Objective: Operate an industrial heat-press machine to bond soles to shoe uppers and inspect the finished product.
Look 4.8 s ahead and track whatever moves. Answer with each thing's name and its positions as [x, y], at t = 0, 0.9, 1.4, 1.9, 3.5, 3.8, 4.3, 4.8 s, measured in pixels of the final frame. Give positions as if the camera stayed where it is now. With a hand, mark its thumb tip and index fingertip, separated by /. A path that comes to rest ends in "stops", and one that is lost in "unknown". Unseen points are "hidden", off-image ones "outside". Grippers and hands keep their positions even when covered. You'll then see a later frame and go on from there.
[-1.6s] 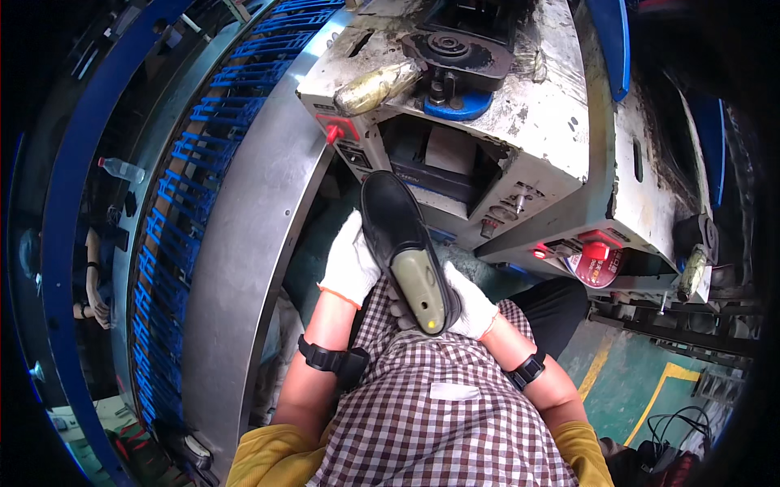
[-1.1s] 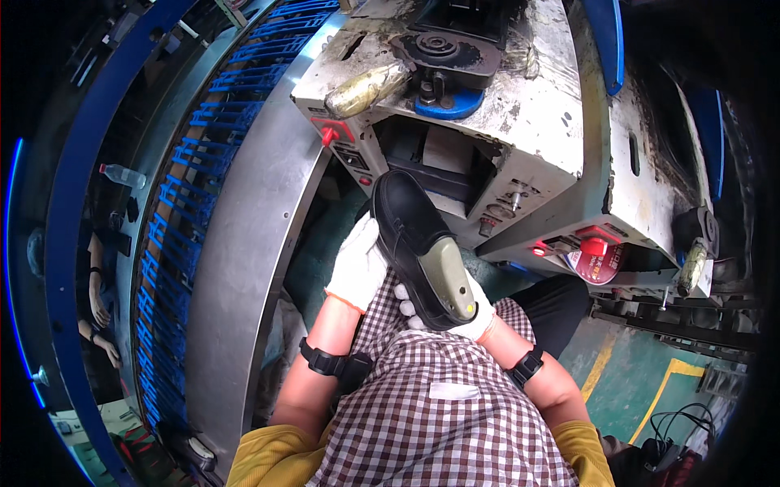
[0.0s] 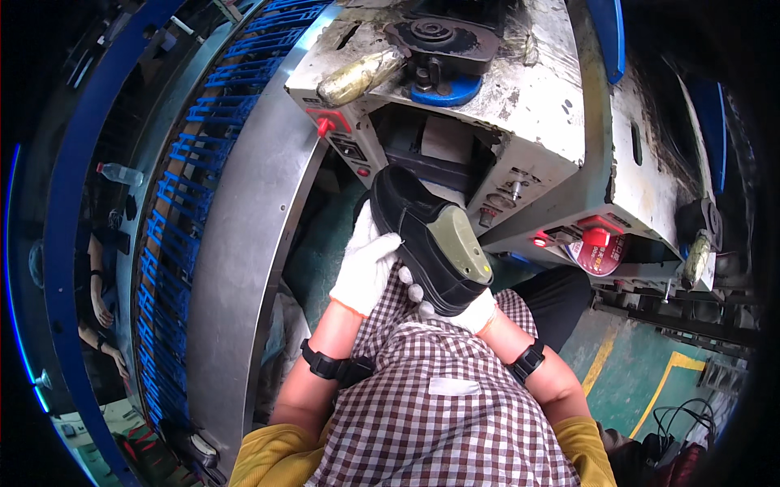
black leather slip-on shoe on a last: [429, 243] [409, 243] [407, 243] [407, 245] [428, 291] [393, 242] [304, 215] [230, 163]
left hand: [393, 236]/[386, 192] [377, 239]/[384, 208] [375, 244]/[386, 211] [362, 216]/[384, 197] [400, 318]/[397, 251] [366, 261]/[339, 209] [294, 270]/[307, 230] [226, 171]/[215, 153]
right hand: [459, 244]/[410, 250] [441, 237]/[396, 239] [440, 238]/[394, 244] [443, 266]/[411, 262] [445, 298]/[421, 274] [439, 273]/[407, 249] [332, 248]/[328, 200] [444, 235]/[435, 209]

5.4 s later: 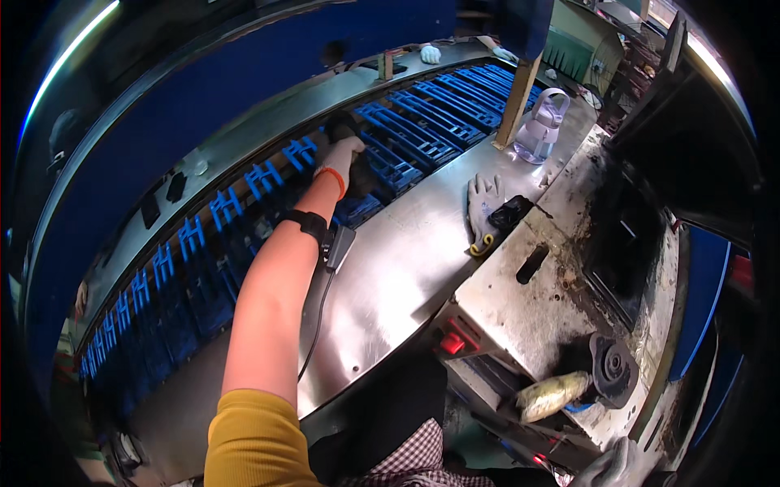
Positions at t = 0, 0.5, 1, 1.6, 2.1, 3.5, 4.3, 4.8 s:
black leather slip-on shoe on a last: [350, 149] [356, 142] hidden hidden hidden [344, 166] [359, 123] [388, 134]
left hand: [361, 143]/[352, 137] [369, 165]/[343, 142] [359, 205]/[363, 180] [502, 364]/[524, 306] [424, 364]/[408, 322] [335, 364]/[305, 324] [387, 141]/[346, 121] [385, 197]/[362, 175]
right hand: [618, 445]/[626, 439] [615, 460]/[624, 447] [599, 444]/[608, 439] [586, 440]/[608, 430] [595, 444]/[619, 433] [612, 450]/[626, 436] [627, 461]/[637, 448] [629, 451]/[634, 444]

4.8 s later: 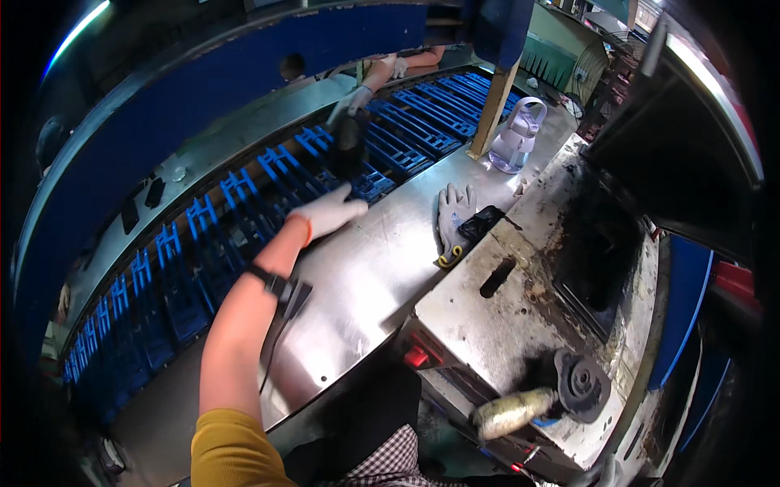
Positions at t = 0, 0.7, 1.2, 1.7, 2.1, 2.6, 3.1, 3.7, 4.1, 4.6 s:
left hand: [361, 208]/[340, 185] [279, 399]/[284, 367] [281, 395]/[288, 365] [282, 396]/[289, 364] [281, 397]/[288, 364] [285, 397]/[293, 365] [278, 400]/[283, 363] stops
right hand: [609, 460]/[615, 453] [608, 451]/[616, 440] [602, 453]/[610, 442] [602, 453]/[609, 443] [602, 453]/[608, 442] [603, 456]/[611, 446] [592, 463]/[601, 454] stops

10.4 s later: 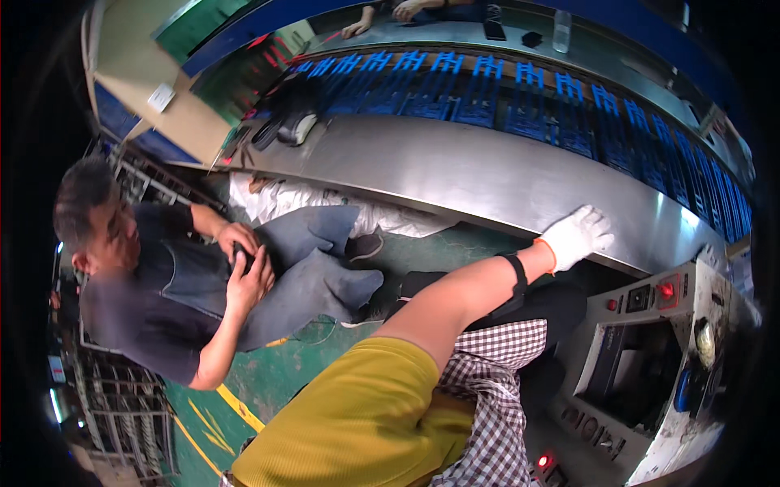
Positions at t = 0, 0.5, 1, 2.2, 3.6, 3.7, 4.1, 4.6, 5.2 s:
left hand: [586, 247]/[607, 236] [591, 252]/[611, 239] [556, 265]/[576, 241] [452, 213]/[450, 189] stops
right hand: outside [580, 359]/[584, 350] [553, 361]/[555, 350] [537, 362]/[537, 355] stops

